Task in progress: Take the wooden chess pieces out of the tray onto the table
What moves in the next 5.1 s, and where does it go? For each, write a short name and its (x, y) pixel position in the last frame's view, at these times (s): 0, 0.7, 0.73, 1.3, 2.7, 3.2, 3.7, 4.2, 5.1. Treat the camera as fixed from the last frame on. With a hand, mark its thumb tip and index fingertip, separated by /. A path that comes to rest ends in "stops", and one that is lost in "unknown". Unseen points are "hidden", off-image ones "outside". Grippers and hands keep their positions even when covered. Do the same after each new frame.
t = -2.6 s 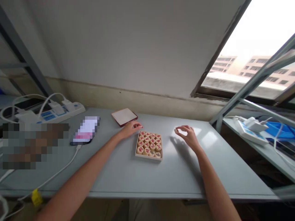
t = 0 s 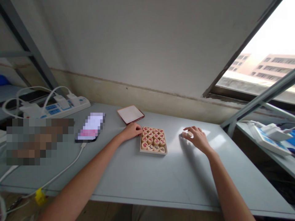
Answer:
round wooden chess piece: (144, 145) (145, 145) (145, 145) (173, 140) hidden (192, 135) stops
round wooden chess piece: hidden hidden hidden hidden (177, 140) (185, 138) stops
round wooden chess piece: hidden hidden hidden hidden (156, 143) (155, 143) (161, 144) (188, 138) (188, 138)
right hand: (184, 134)/(184, 131) (149, 145)/(143, 143) (149, 146)/(143, 143) (174, 140)/(173, 137) (177, 140)/(177, 136) (158, 145)/(153, 141) (159, 145)/(158, 142) (182, 139)/(179, 134) (177, 138)/(175, 132)

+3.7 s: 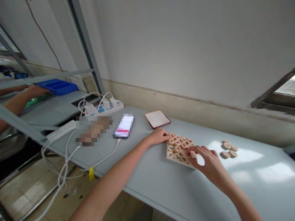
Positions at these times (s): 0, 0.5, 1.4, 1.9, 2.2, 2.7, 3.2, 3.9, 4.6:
round wooden chess piece: (192, 156) (229, 156) (229, 156) (229, 156) (229, 156) hidden hidden hidden hidden
round wooden chess piece: hidden hidden (178, 149) (180, 149) (192, 148) hidden hidden hidden hidden
round wooden chess piece: hidden hidden hidden hidden hidden (192, 146) (198, 146) (219, 149) hidden
left hand: (169, 137)/(166, 142) (170, 137)/(164, 140) (170, 137)/(165, 140) (170, 137)/(164, 140) (170, 137)/(164, 139) (170, 136)/(169, 133) stops
right hand: (189, 156)/(187, 152) (220, 155)/(215, 148) (211, 152)/(209, 145) (182, 152)/(178, 149) (190, 149)/(188, 146) (203, 148)/(198, 143) (198, 146)/(198, 144) (182, 145)/(181, 141) (202, 148)/(198, 141)

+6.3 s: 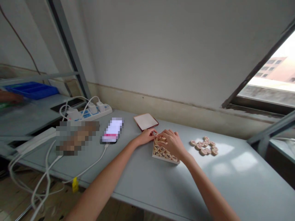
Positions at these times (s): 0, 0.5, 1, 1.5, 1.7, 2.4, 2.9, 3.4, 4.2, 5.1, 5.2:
round wooden chess piece: (174, 139) (174, 139) (173, 139) (190, 140) (190, 139) (190, 139) hidden hidden hidden hidden hidden
round wooden chess piece: hidden (168, 138) (168, 138) (168, 138) (168, 138) (197, 138) hidden hidden hidden hidden hidden
round wooden chess piece: hidden hidden hidden hidden hidden (168, 137) (168, 137) (188, 140) hidden hidden hidden
round wooden chess piece: hidden hidden hidden hidden hidden hidden hidden (164, 137) (184, 138) (188, 139) (188, 139)
right hand: (159, 141)/(159, 137) (188, 139)/(188, 134) (174, 142)/(173, 138) (191, 138)/(192, 136) (182, 137)/(181, 129) (196, 137)/(196, 137) (169, 139)/(169, 136) (189, 138)/(188, 133) (183, 135)/(182, 133) (164, 136)/(162, 136) (164, 138)/(162, 140)

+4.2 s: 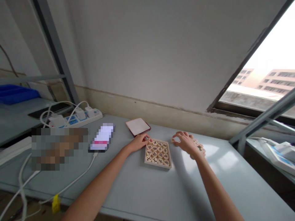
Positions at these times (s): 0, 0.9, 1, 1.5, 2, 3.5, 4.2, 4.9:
round wooden chess piece: (150, 141) (153, 141) (154, 143) (160, 137) (166, 134) (173, 140) stops
round wooden chess piece: hidden hidden hidden hidden hidden (162, 152) (162, 150) (176, 152)
right hand: (174, 140)/(173, 137) (156, 142)/(154, 142) (156, 144)/(154, 145) (159, 133)/(159, 139) (163, 133)/(165, 132) (169, 143)/(171, 145) (161, 149)/(160, 149) (173, 148)/(175, 148)

